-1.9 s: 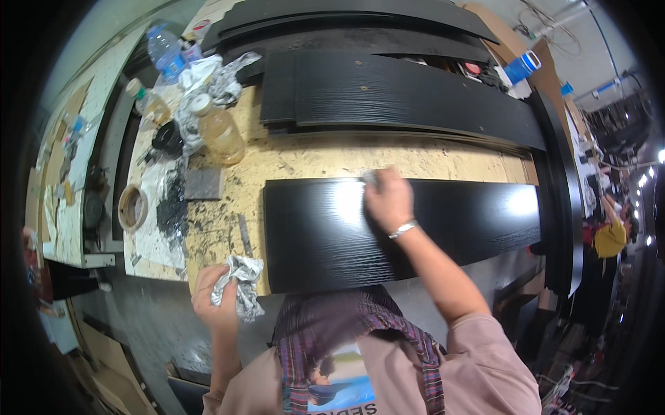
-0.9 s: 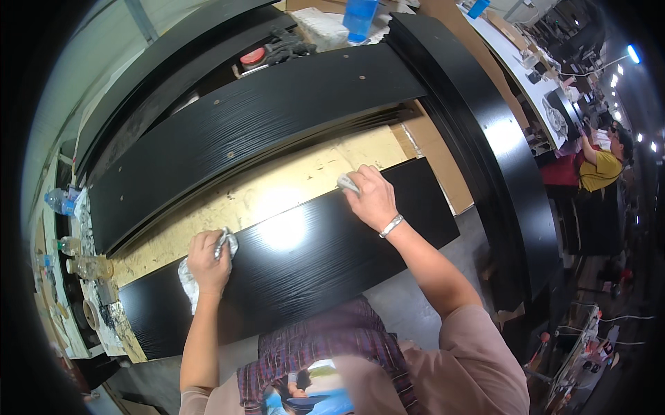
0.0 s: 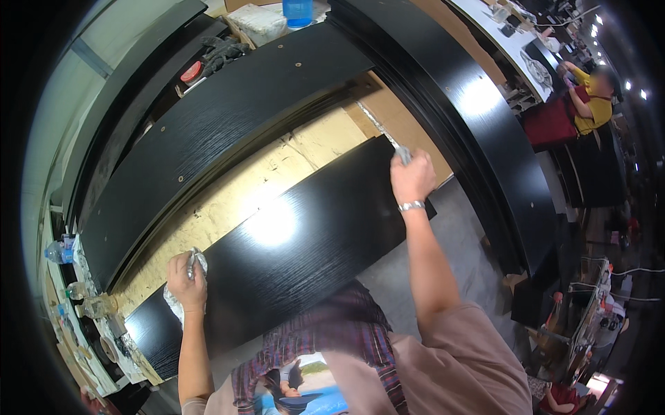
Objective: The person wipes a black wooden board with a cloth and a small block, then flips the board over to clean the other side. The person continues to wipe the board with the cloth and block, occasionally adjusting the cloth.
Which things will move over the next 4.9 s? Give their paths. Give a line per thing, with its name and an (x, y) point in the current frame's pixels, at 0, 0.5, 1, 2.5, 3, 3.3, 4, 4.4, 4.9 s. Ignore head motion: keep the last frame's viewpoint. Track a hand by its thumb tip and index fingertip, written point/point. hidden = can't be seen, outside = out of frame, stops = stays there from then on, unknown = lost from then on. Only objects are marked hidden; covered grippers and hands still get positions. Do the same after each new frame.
crumpled white stained cloth: (187, 282) (185, 280) (185, 279) (152, 392) (169, 404) (138, 378) (245, 322) (451, 236) (417, 206)
small grey block: (402, 155) (415, 231) (384, 257) (163, 387) (143, 365) (133, 352) (133, 352) hidden hidden
left hand: (194, 263)/(190, 253) (190, 259)/(187, 251) (190, 258)/(187, 251) (141, 390)/(136, 387) (157, 406)/(152, 399) (137, 390)/(139, 375) (177, 342)/(180, 338) (217, 303)/(217, 296) (230, 291)/(231, 285)
right hand: (399, 155)/(411, 158) (410, 235)/(418, 225) (381, 261)/(384, 248) (172, 389)/(165, 386) (143, 378)/(129, 363) (151, 389)/(132, 381) (234, 330)/(211, 313) (429, 220)/(431, 208) (403, 219)/(400, 201)

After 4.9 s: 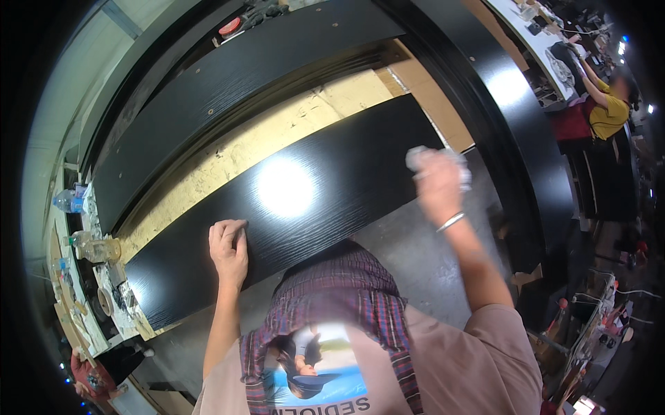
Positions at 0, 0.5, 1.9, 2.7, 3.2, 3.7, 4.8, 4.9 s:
long black wooden board: (291, 207) (291, 207) (266, 218) (417, 133) (472, 85) stops
crumpled white stained cloth: (439, 166) (296, 244) (225, 327) (333, 184) (438, 78) (441, 89) (444, 40) (468, 79)
left hand: (241, 231)/(243, 224) (297, 227)/(295, 199) (217, 305)/(227, 294) (329, 135)/(344, 144) (425, 52)/(427, 58) (442, 58)/(432, 65) (480, 53)/(481, 42) (484, 66)/(483, 56)
right hand: (424, 178)/(422, 160) (354, 241)/(345, 189) (355, 224)/(362, 197) (537, 182)/(540, 205) (543, 127)/(545, 145) (536, 121)/(535, 134) stops

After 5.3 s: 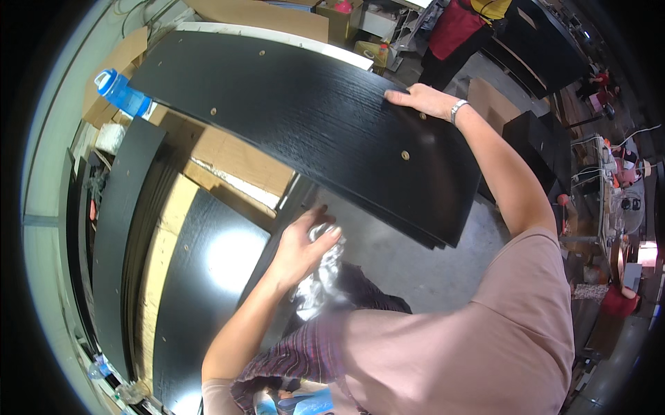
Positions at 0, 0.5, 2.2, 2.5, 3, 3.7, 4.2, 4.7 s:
long black wooden board: (286, 109) (297, 111) (280, 97) stops
crumpled white stained cloth: (320, 270) (382, 263) (368, 324) (327, 380) (251, 354) (277, 273) (197, 229) (199, 221)
left hand: (338, 232)/(324, 209) (387, 199)/(368, 205) (314, 323)/(319, 308) (281, 393)/(288, 380) (197, 356)/(206, 345) (263, 253)/(266, 240) (196, 206)/(193, 197) (223, 212)/(215, 201)
right hand: (383, 95)/(402, 111) (381, 95)/(386, 97) (435, 189)/(429, 185) (384, 260)/(384, 259) (267, 235)/(263, 217) (286, 210)/(284, 203) stops

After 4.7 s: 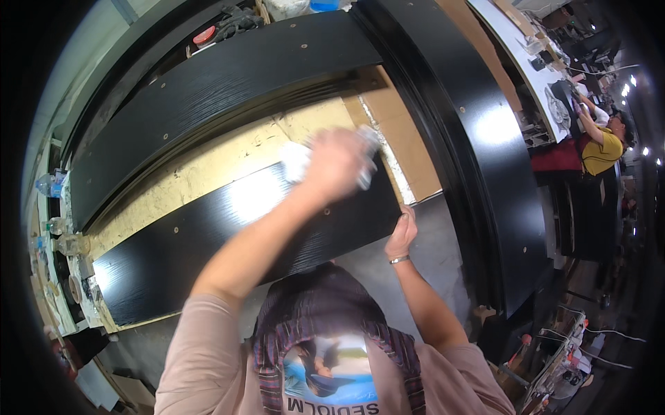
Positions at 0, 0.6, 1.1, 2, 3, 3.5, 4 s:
crumpled white stained cloth: (330, 159) (134, 272) (170, 231) (165, 231) (169, 265) (151, 290) (142, 308)
left hand: (366, 173)/(365, 158) (144, 250)/(138, 248) (190, 214)/(171, 203) (181, 214)/(171, 200) (188, 255)/(175, 242) (158, 294)/(152, 284) (143, 309)/(133, 301)
right hand: (403, 214)/(396, 205) (410, 210)/(401, 202) (415, 202)/(410, 193) (412, 205)/(407, 196) (279, 201)/(272, 185) (159, 220)/(165, 209) (162, 220)/(171, 217)

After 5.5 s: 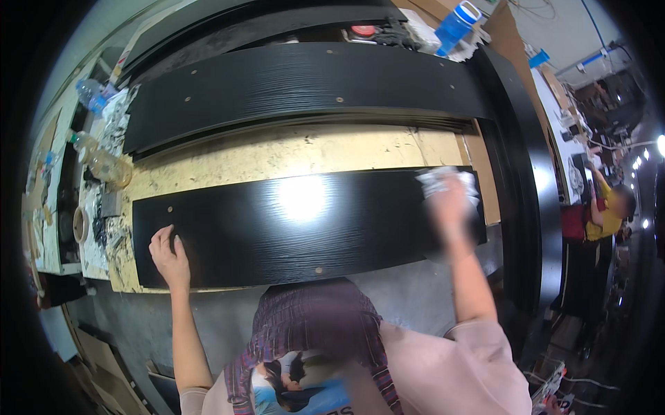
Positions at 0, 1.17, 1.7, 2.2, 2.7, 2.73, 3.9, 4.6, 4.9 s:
crumpled white stained cloth: (449, 189) (442, 179) (445, 179) (444, 177) (440, 168) (433, 165) (207, 225) stops
small grey block: (114, 239) hidden hidden hidden hidden hidden (136, 249) (138, 230) (120, 262)
left hand: (175, 240)/(170, 227) (172, 239)/(168, 227) (172, 239)/(168, 226) (172, 239)/(168, 225) (174, 236)/(170, 223) (174, 236)/(170, 223) (147, 250)/(144, 238) (147, 237)/(147, 227) (128, 265)/(136, 253)
right hand: (447, 195)/(450, 184) (419, 179)/(422, 161) (425, 180)/(429, 163) (421, 178)/(427, 164) (408, 163)/(417, 159) (404, 163)/(412, 158) (193, 236)/(189, 211) stops

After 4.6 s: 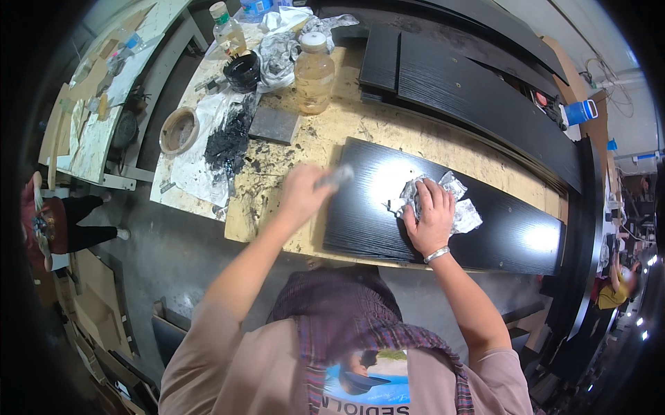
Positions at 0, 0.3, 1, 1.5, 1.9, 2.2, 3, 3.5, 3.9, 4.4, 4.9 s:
crumpled white stained cloth: (436, 203) (437, 203) (435, 201) (435, 202) (437, 203) (436, 203) (434, 206) (431, 218) (430, 220) (336, 234) (338, 210)
small grey block: (337, 177) (313, 209) (222, 136) (233, 120) (280, 154) (333, 173) (314, 253) (395, 250) (458, 195) (420, 138) (422, 144)
left hand: (331, 188)/(327, 175) (308, 217)/(315, 203) (223, 146)/(221, 126) (228, 126)/(232, 114) (279, 164)/(278, 141) (328, 179)/(334, 159) (304, 257)/(315, 240) (381, 250)/(388, 232) (416, 243)/(423, 213) (323, 244)/(317, 233) (328, 211)/(317, 198)
right hand: (407, 206)/(420, 183) (408, 205)/(420, 181) (411, 205)/(422, 182) (410, 207)/(422, 184) (408, 207)/(420, 184) (407, 210)/(420, 185) (406, 210)/(419, 187) (405, 257)/(389, 232) (459, 197)/(456, 182) (417, 140)/(426, 133) (419, 146)/(428, 138)

